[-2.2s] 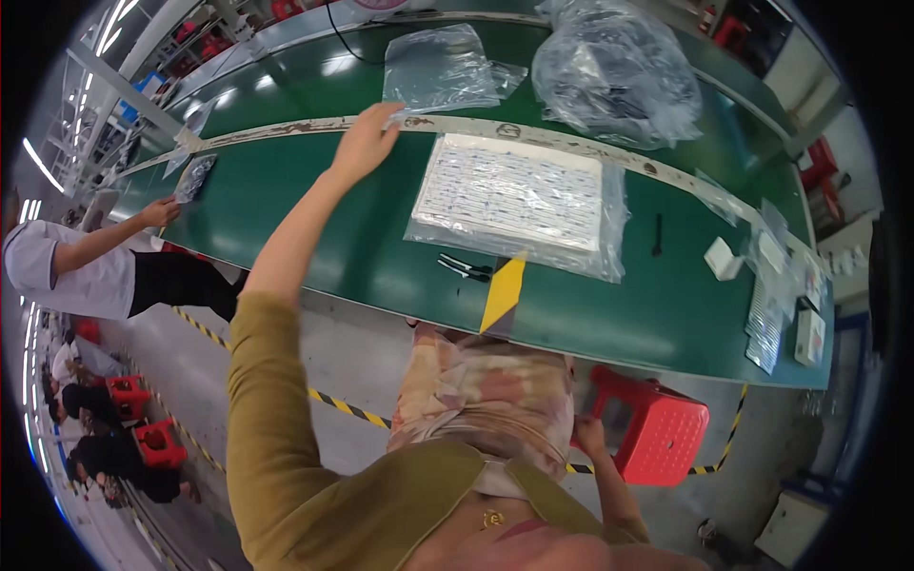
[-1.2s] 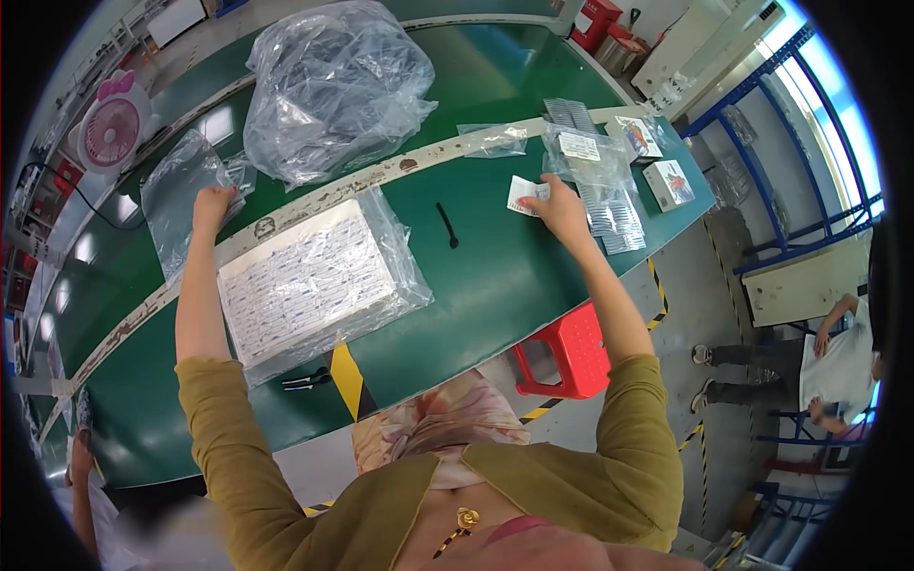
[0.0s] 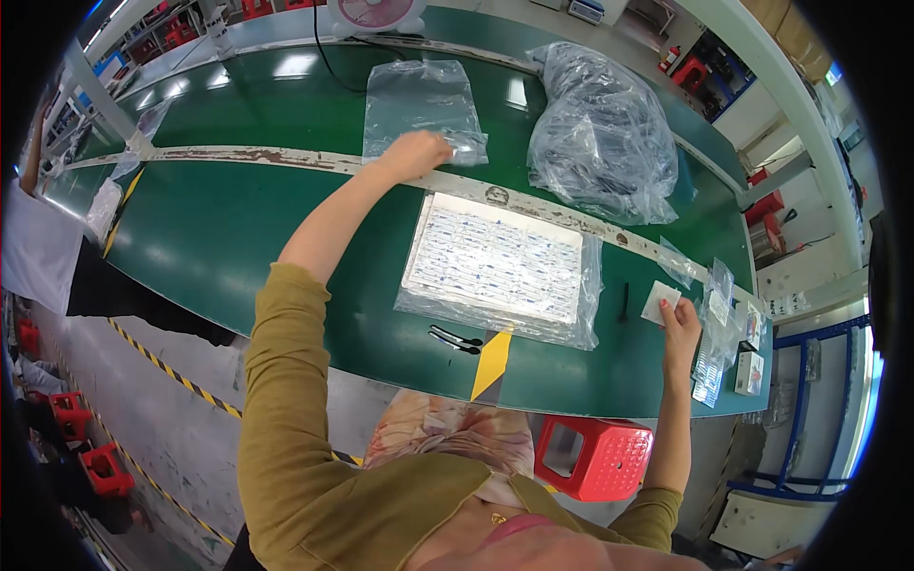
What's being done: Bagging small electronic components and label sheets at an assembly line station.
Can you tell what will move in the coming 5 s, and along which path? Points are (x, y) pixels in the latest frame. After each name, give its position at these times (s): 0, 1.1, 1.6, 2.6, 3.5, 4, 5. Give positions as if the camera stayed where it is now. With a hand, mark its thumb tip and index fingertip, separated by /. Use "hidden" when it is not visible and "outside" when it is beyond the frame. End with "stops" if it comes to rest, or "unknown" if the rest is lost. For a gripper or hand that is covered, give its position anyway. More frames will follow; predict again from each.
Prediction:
clear plastic bag: (420, 108) (418, 105) (422, 100) (426, 111) (435, 142) stops
small white label packet: (661, 303) (483, 154) (459, 142) hidden (440, 146) stops
bagged stack of label sheets: (500, 267) (500, 267) (500, 267) (500, 267) (507, 265) (539, 257) (583, 260)
plain black plastic strip: (624, 303) (624, 303) (624, 303) (624, 303) (629, 310) (631, 314) (544, 328)
left hand: (445, 162)/(447, 162) (426, 160)/(424, 160) (426, 144)/(429, 141) (435, 122)/(439, 116) (440, 220)/(432, 235) (468, 224)/(464, 220) (440, 322)/(441, 312)
right hand: (665, 301)/(664, 301) (482, 158)/(487, 154) (464, 148)/(469, 140) (466, 150)/(463, 143) (594, 283)/(589, 271) (623, 309)/(633, 309) (556, 336)/(562, 322)

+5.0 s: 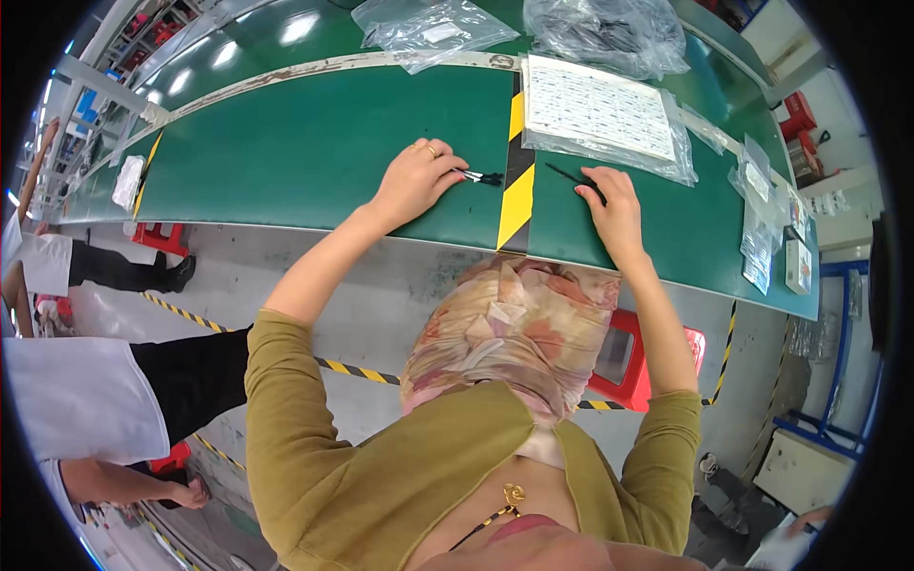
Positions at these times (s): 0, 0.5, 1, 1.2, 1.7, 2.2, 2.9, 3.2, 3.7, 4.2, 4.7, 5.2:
plain black plastic strip: (571, 177) (572, 179) (571, 179) (562, 186) (562, 192) (556, 208) (563, 185) (576, 190) (585, 195) (586, 202) stops
black plastic strip with white label: (478, 180) (460, 168) (460, 168) (460, 168) (491, 165) (471, 164) stops
left hand: (461, 178)/(460, 168) (433, 179)/(432, 153) (467, 180)/(470, 153) (522, 197)/(528, 174) (478, 180)/(482, 167) (530, 214)/(533, 175) (550, 188)/(547, 179) (565, 199)/(564, 181) (543, 197)/(546, 172) (562, 199)/(562, 187) (564, 199)/(561, 185) (560, 204)/(575, 184)
right hand: (586, 188)/(590, 172) (595, 187)/(597, 174) (592, 193)/(595, 180) (590, 193)/(593, 186) (592, 207)/(593, 191) (583, 202)/(572, 191) (584, 206)/(578, 178) (590, 195)/(581, 186) (582, 196)/(573, 181) (602, 225)/(609, 214) (614, 196)/(617, 192) (591, 229)/(592, 216)

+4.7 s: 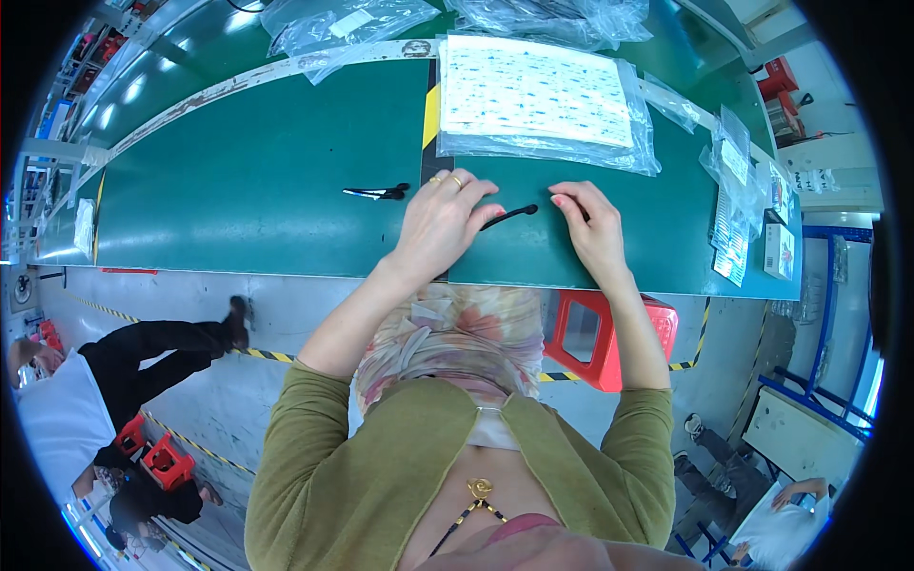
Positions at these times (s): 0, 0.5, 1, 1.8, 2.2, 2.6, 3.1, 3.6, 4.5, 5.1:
plain black plastic strip: (510, 216) (508, 217) (525, 234) (518, 211) (522, 222) (511, 219) stops
left hand: (493, 210)/(489, 194) (487, 218)/(502, 195) (486, 222)/(507, 213) (408, 226)/(414, 218) (496, 229)/(498, 212) (489, 225)/(486, 212) (469, 195)/(476, 172) (598, 142)/(595, 108) (594, 102)/(589, 93) (467, 63)/(436, 56)
right hand: (555, 200)/(559, 194) (528, 240)/(528, 226) (546, 228)/(546, 217) (533, 243)/(534, 229) (542, 234)/(544, 215) (543, 231)/(544, 216) (581, 203)/(581, 184) (649, 148)/(651, 126) (602, 108)/(623, 108) (644, 107)/(647, 110)

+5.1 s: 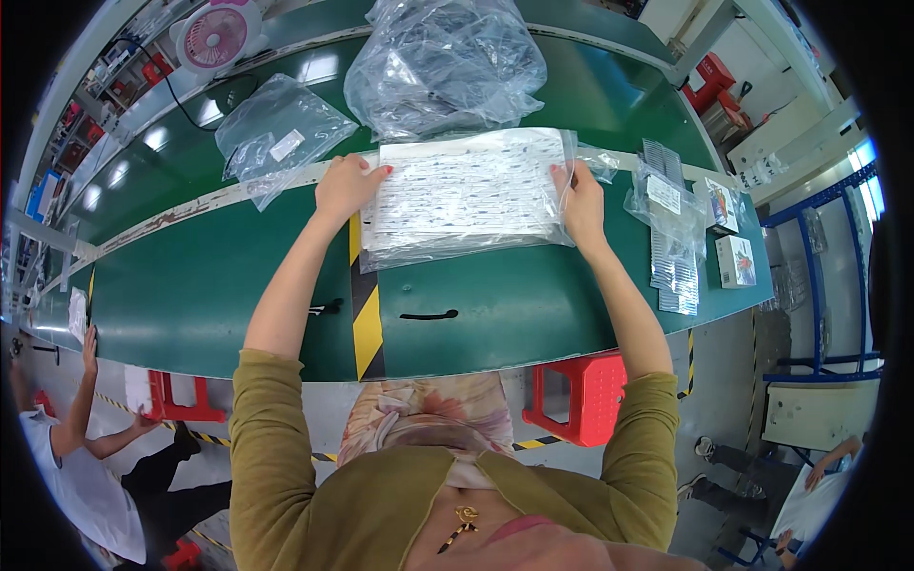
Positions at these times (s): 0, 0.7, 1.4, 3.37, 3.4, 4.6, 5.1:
bagged stack of label sheets: (468, 193) (493, 197) (459, 191) (405, 153) stops
white label sheet with blue print: hidden hidden hidden (424, 200) (421, 203) (449, 195) (464, 188)
black plastic strip with white label: (328, 305) (328, 305) (328, 305) (328, 305) (328, 305) (330, 281) (411, 285)
left hand: (385, 172)/(360, 169) (388, 150)/(392, 170) (385, 167)/(384, 153) (294, 255)/(288, 228) (295, 241)/(292, 215) (340, 281)/(337, 279) (409, 293)/(405, 274)
right hand: (553, 173)/(559, 174) (587, 190)/(584, 192) (564, 190)/(567, 188) (523, 205)/(515, 201) (516, 205)/(508, 201) (540, 212)/(534, 201) (556, 211)/(549, 202)

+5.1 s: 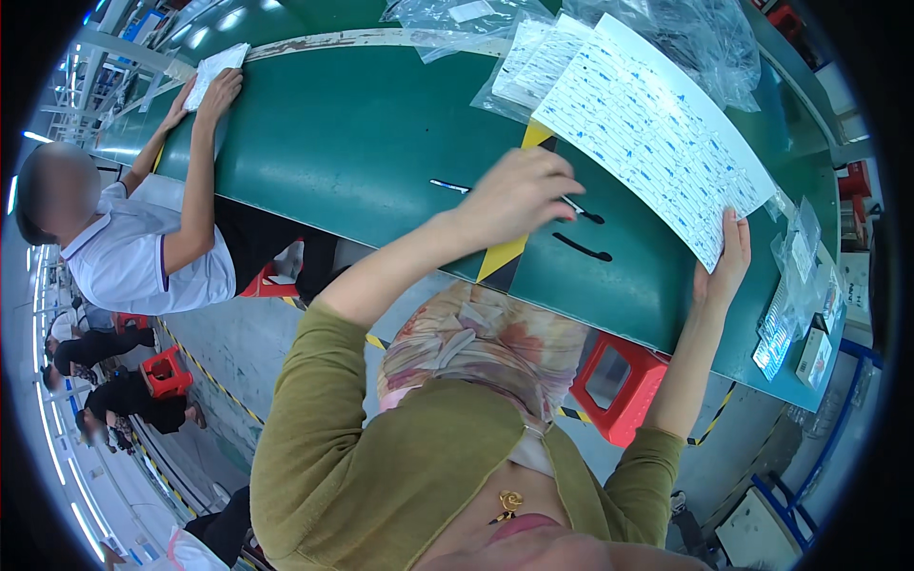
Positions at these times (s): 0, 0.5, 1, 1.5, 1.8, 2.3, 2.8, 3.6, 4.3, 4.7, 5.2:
white label sheet with blue print: (654, 138) (643, 139) (631, 122) (630, 134) (622, 146) (626, 157) (628, 161) (624, 162) stops
black plastic strip with white label: (454, 187) (376, 134) (369, 134) stops
left hand: (571, 216)/(576, 194) (367, 138)/(362, 128) (573, 86)/(571, 76) (596, 70)/(604, 22) (687, 127)/(685, 111) (693, 135)/(687, 127) (701, 144)/(701, 137) (696, 144)/(709, 142) stops
right hand: (731, 214)/(725, 201) (727, 213)/(722, 198) (726, 180)/(742, 163) (710, 178)/(725, 155) (709, 185)/(723, 162) (716, 177)/(722, 159) (713, 173)/(719, 157) (706, 176)/(708, 169) (704, 170)/(708, 166) (709, 170)/(706, 169) (702, 173)/(700, 166)

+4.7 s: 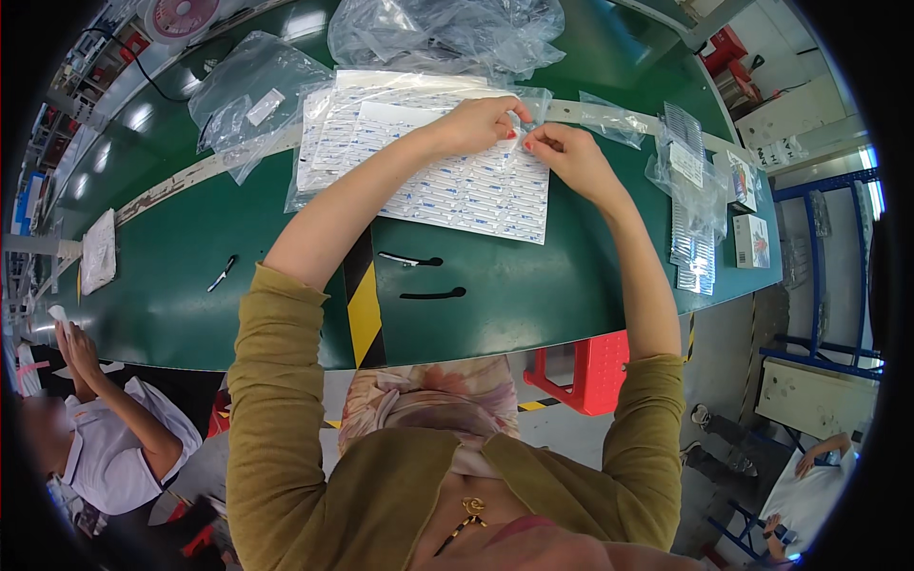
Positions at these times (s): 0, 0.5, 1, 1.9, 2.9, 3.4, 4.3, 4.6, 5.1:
plain black plastic strip: (433, 295) (433, 295) (433, 295) (433, 295) (399, 175) (414, 204) (416, 213) (416, 212) (416, 203)
left hand: (510, 129)/(524, 120) (507, 130)/(522, 120) (507, 130)/(522, 118) (460, 202)/(458, 189) (386, 199)/(398, 179) (392, 217)/(408, 202) (403, 225)/(408, 188) stops
right hand: (533, 146)/(532, 145) (528, 152)/(523, 146) (533, 149)/(531, 140) (575, 141)/(575, 127) (465, 175)/(461, 159) (449, 197)/(443, 185) (455, 201)/(454, 189) (457, 200)/(458, 189) (449, 210)/(450, 197)

